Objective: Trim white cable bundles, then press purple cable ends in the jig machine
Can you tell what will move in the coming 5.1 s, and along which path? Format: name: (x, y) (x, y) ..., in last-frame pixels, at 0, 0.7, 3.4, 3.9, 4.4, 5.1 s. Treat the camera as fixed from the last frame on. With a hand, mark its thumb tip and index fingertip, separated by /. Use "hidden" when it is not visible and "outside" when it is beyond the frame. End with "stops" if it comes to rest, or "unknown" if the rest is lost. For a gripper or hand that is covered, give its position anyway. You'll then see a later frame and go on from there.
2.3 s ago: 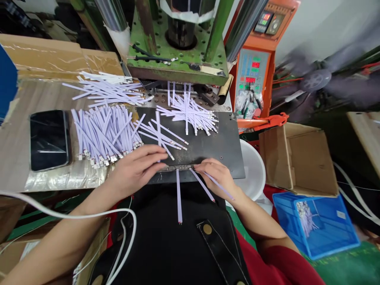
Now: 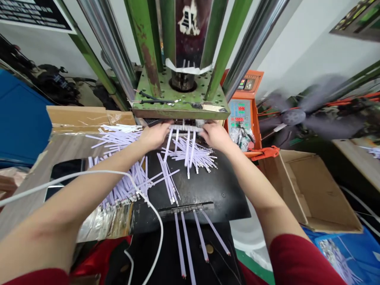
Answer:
slotted metal jig bar: (186, 128) (208, 190) (208, 194) stops
set of four purple cables: (181, 146) (214, 143) hidden hidden hidden hidden
left hand: (170, 136)/(174, 132) (188, 190)/(192, 185) (141, 241)/(141, 251) unknown
right hand: (198, 139)/(200, 137) (208, 147)/(212, 150) (223, 219)/(221, 219) (226, 212)/(222, 214) (218, 223)/(210, 220) (146, 200)/(151, 193)

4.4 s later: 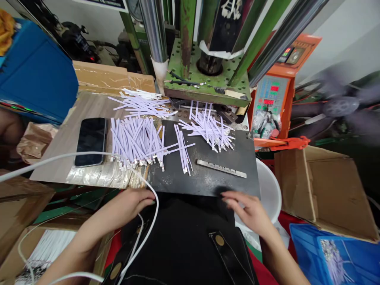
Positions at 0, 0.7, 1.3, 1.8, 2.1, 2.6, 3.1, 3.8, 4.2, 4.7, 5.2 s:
slotted metal jig bar: (221, 169) (221, 169) (221, 169) (204, 178) (203, 178) (205, 179) (206, 180) (210, 179) (193, 181) stops
set of four purple cables: hidden hidden (189, 156) (216, 173) (212, 169) (210, 194) (219, 194) (208, 201) (200, 208) stops
left hand: (154, 197)/(156, 200) (153, 152)/(146, 154) (170, 153)/(170, 150) (197, 176)/(198, 176) (196, 177)/(196, 174) (197, 181)/(199, 183) (202, 170)/(210, 169) (188, 184)/(190, 189) (175, 165)/(176, 163) (174, 153)/(175, 155) (169, 164)/(178, 151)
right hand: (226, 197)/(218, 194) (161, 164)/(165, 159) (218, 163)/(215, 166) (214, 175)/(212, 176) (211, 177)/(208, 179) (213, 182)/(208, 184) (220, 172)/(214, 172) (218, 182)/(215, 174) (215, 169)/(213, 168) (187, 163)/(187, 150) (180, 171)/(173, 150)

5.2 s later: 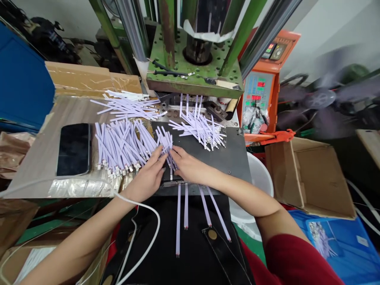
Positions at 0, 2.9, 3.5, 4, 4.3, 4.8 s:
slotted metal jig bar: (184, 183) (193, 177) (192, 124) (191, 91) (191, 93) (193, 89)
set of four purple cables: (196, 210) (197, 210) (193, 141) (191, 103) (189, 108) (192, 104)
left hand: (162, 167)/(170, 153) (170, 184)/(167, 187) unknown
right hand: (174, 172)/(166, 152) (211, 181)/(206, 178) unknown

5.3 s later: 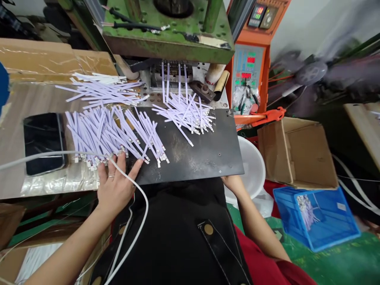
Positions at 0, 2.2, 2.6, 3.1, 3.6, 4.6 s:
slotted metal jig bar: hidden hidden (264, 104) (193, 163) (179, 169) (180, 166)
left hand: (132, 175)/(142, 159) (181, 163)/(189, 151) (185, 165)/(189, 147) (170, 172)/(171, 164) (154, 178)/(158, 178) (151, 147)/(153, 142)

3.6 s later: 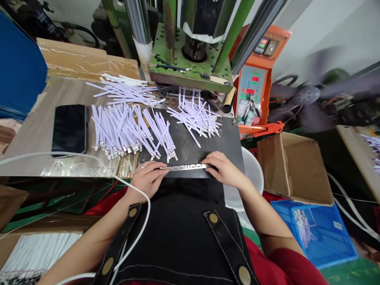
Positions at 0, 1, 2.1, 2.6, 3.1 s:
slotted metal jig bar: (186, 167) (187, 164) (193, 165) (196, 164) (192, 164)
set of four purple cables: hidden (185, 141) (195, 163) (198, 167) (197, 153)
left hand: (164, 171)/(168, 172) (163, 144)/(165, 140) (183, 165)/(185, 164) (186, 166)/(187, 166) (189, 154)/(195, 145)
right hand: (207, 166)/(201, 164) (204, 141)/(201, 143) (207, 163)/(202, 164) (215, 165)/(206, 165) (198, 149)/(191, 152)

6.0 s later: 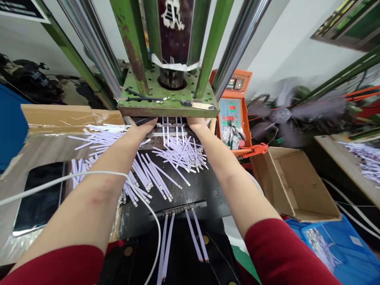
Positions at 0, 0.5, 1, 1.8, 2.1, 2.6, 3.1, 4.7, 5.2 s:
slotted metal jig bar: (182, 208) (182, 208) (182, 208) (183, 208) (181, 205) (170, 120) (172, 121) hidden hidden
slotted metal jig bar: hidden (178, 134) (203, 197) (199, 197) stops
set of four purple cables: hidden (179, 148) (263, 171) hidden hidden hidden hidden hidden hidden
set of four purple cables: (181, 239) (181, 239) (181, 239) (181, 239) (179, 224) (170, 128) (171, 133) (172, 141) (172, 141)

